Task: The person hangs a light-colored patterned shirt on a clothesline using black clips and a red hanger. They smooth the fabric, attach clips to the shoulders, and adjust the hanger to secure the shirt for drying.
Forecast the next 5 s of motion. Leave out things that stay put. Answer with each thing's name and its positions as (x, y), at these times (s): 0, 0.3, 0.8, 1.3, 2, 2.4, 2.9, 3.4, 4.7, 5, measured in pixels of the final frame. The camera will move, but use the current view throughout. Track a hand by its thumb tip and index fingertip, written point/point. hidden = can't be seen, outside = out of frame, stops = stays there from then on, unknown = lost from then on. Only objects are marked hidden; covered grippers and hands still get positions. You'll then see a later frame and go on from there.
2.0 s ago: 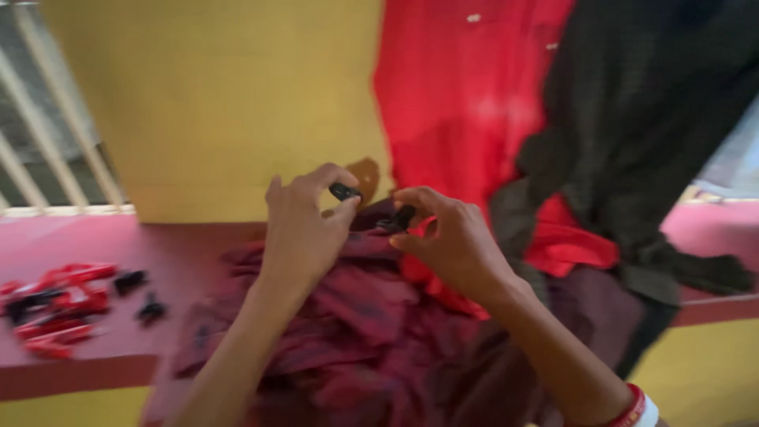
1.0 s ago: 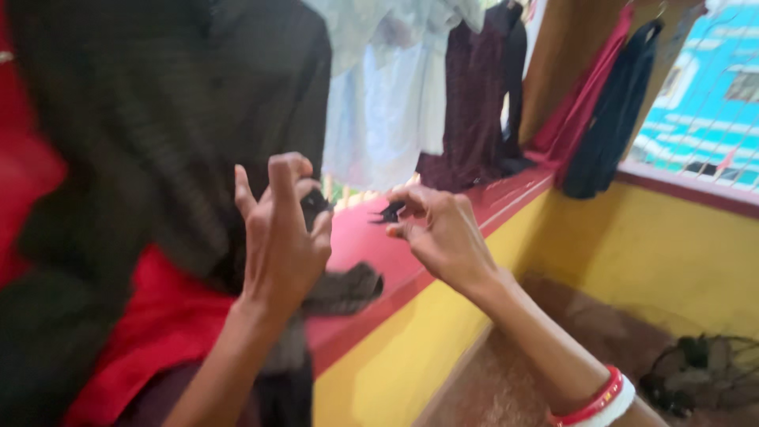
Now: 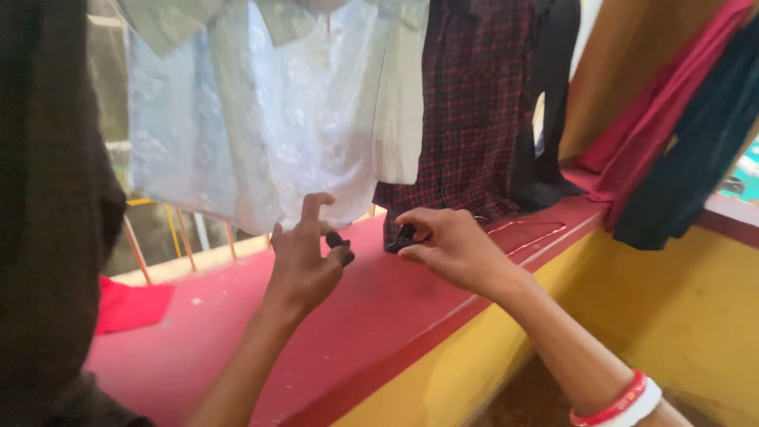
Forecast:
black clothes clip: (402, 237) (399, 230) (385, 245) (357, 207) outside outside outside outside outside outside
black clothes clip: (339, 247) (351, 245) (359, 268) (348, 279) stops
light patterned shirt: (285, 107) (285, 107) (285, 107) (285, 107) (285, 107) outside outside outside outside (328, 122)
left hand: (344, 250)/(332, 199) (353, 251)/(341, 213) (353, 265)/(349, 262) (341, 218)/(326, 201) outside outside outside outside outside outside
right hand: (403, 257)/(401, 221) (399, 246)/(394, 217) (389, 257)/(379, 239) (368, 219)/(349, 201) outside outside outside outside outside outside

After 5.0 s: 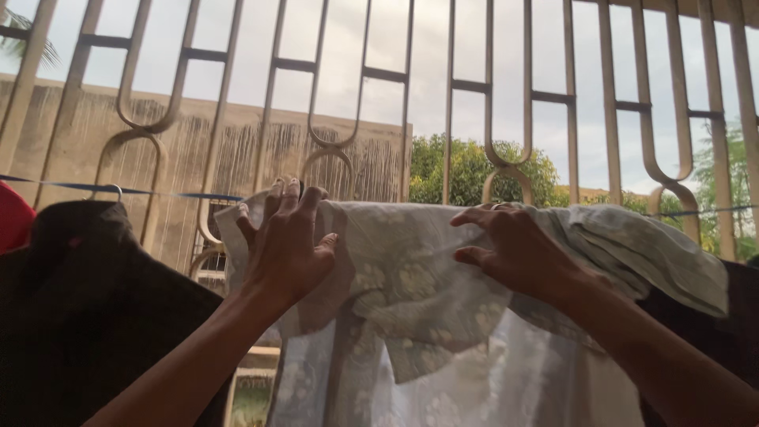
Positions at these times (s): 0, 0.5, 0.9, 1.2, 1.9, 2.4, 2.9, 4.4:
black clothes clip: outside outside outside outside outside outside outside (660, 323)
left hand: (329, 241)/(318, 197) (437, 302)/(425, 259) (473, 411)/(443, 349) outside outside outside outside (656, 343)/(638, 322)
right hand: (453, 258)/(451, 223) (539, 326)/(531, 287) (547, 402)/(536, 357) outside/(515, 422) outside outside outside (670, 344)/(654, 300)

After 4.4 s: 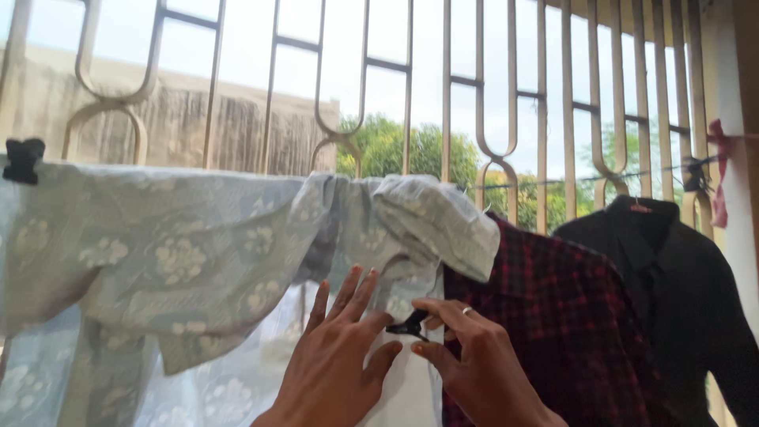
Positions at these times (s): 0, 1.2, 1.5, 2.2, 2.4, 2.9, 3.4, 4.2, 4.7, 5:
black clothes clip: (409, 325) (428, 182) (456, 156) (423, 159) (411, 165) (405, 166) (421, 164) (435, 185) hidden hidden
light patterned shirt: (243, 291) (238, 224) (237, 223) (241, 223) (236, 226) (240, 238) (246, 239) stops
left hand: (395, 349)/(390, 323) (373, 179)/(362, 185) (411, 185)/(414, 181) (372, 174)/(361, 159) (328, 170)/(333, 168) (290, 164)/(296, 174) (279, 170)/(282, 155) (352, 219)/(336, 169) stops
right hand: (413, 348)/(414, 297) (428, 198)/(433, 163) (453, 170)/(466, 144) (427, 172)/(432, 148) (411, 177)/(418, 156) (411, 178)/(411, 159) (429, 179)/(427, 168) (448, 180)/(439, 186) (446, 198)/(432, 189) (389, 200)/(415, 183)

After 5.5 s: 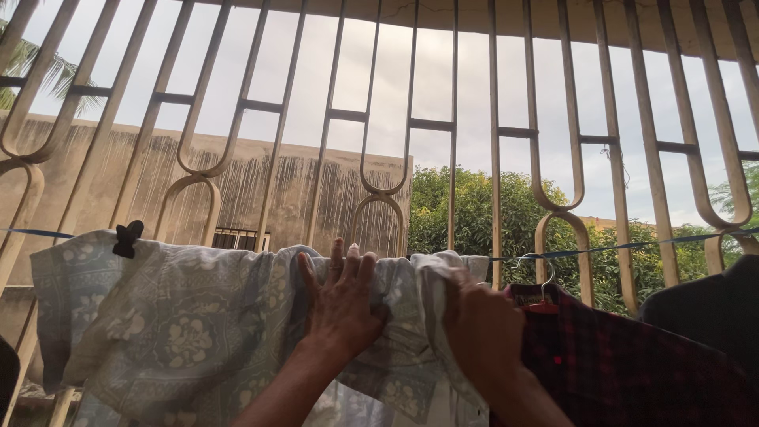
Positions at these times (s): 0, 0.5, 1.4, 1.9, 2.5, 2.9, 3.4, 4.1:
light patterned shirt: (273, 332) (289, 330) (284, 330) (283, 339) (279, 340) (270, 330) (266, 337) (251, 341)
left hand: (382, 314)/(371, 256) (381, 309)/(368, 250) (228, 246)/(230, 249) (339, 277)/(339, 241) (333, 255)/(337, 250) (261, 225)/(268, 228) (265, 227)/(269, 222) (295, 256)/(293, 256)
right hand: (449, 277)/(457, 270) (543, 277)/(536, 284) (538, 293)/(522, 277) (500, 283)/(488, 287) (487, 242)/(495, 259) (458, 254)/(460, 257) (441, 272)/(435, 281) (421, 268)/(421, 276)

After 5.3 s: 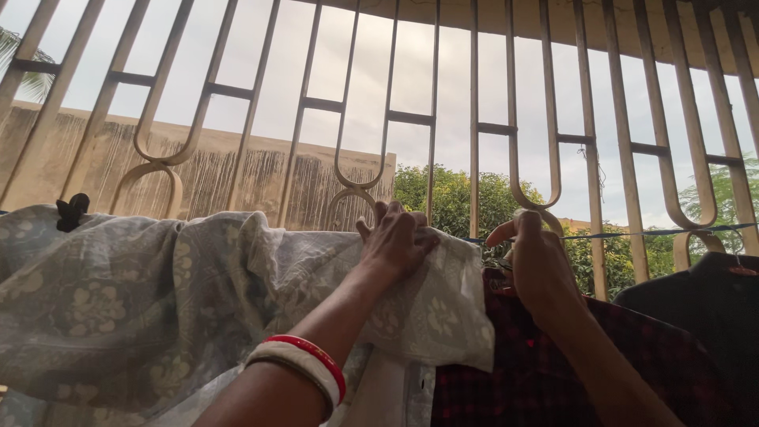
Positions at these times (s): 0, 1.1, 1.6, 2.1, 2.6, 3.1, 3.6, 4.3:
black clothes clip: hidden (474, 241) (452, 246) (459, 247) (467, 240) (453, 233) (458, 229) (504, 231)
light patterned shirt: (243, 320) (246, 311) (242, 305) (244, 306) (242, 302) (242, 300) (238, 312) (312, 312)
left hand: (436, 241)/(424, 236) (438, 240)/(442, 238) (456, 257)/(447, 242) (448, 262)/(442, 244) (425, 242)/(428, 234) (435, 236)/(435, 233) (433, 255)/(427, 227) (286, 237)/(280, 207)
right hand: (524, 218)/(494, 243) (494, 201)/(475, 226) (462, 219)/(451, 242) (457, 256)/(463, 234) (477, 236)/(475, 225) (458, 233)/(455, 226) (457, 250)/(461, 206) (370, 243)/(378, 224)

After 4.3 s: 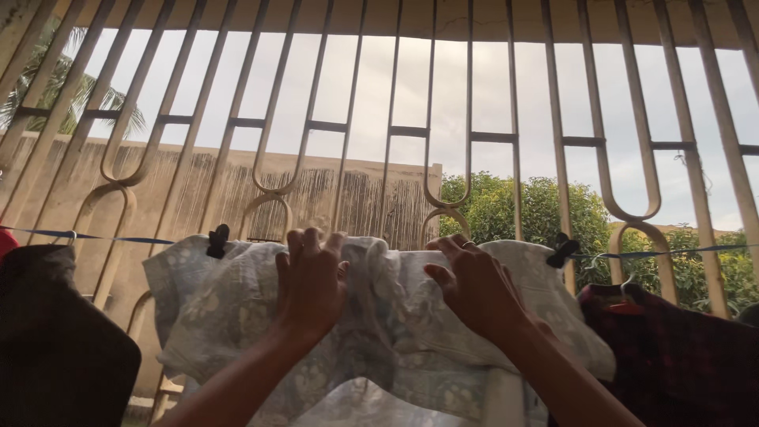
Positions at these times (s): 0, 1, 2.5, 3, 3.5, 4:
light patterned shirt: (374, 338) (341, 319) (338, 316) (329, 327) (331, 331) (333, 336)
left hand: (345, 267)/(338, 238) (305, 219)/(310, 218) (287, 229)/(282, 226) (305, 242)/(294, 248) (279, 273)/(277, 259) (277, 262)/(274, 265)
right hand: (425, 270)/(431, 250) (456, 235)/(442, 228) (439, 208)/(433, 206) (412, 238)/(429, 249) (426, 258)/(426, 250) (443, 238)/(438, 226)

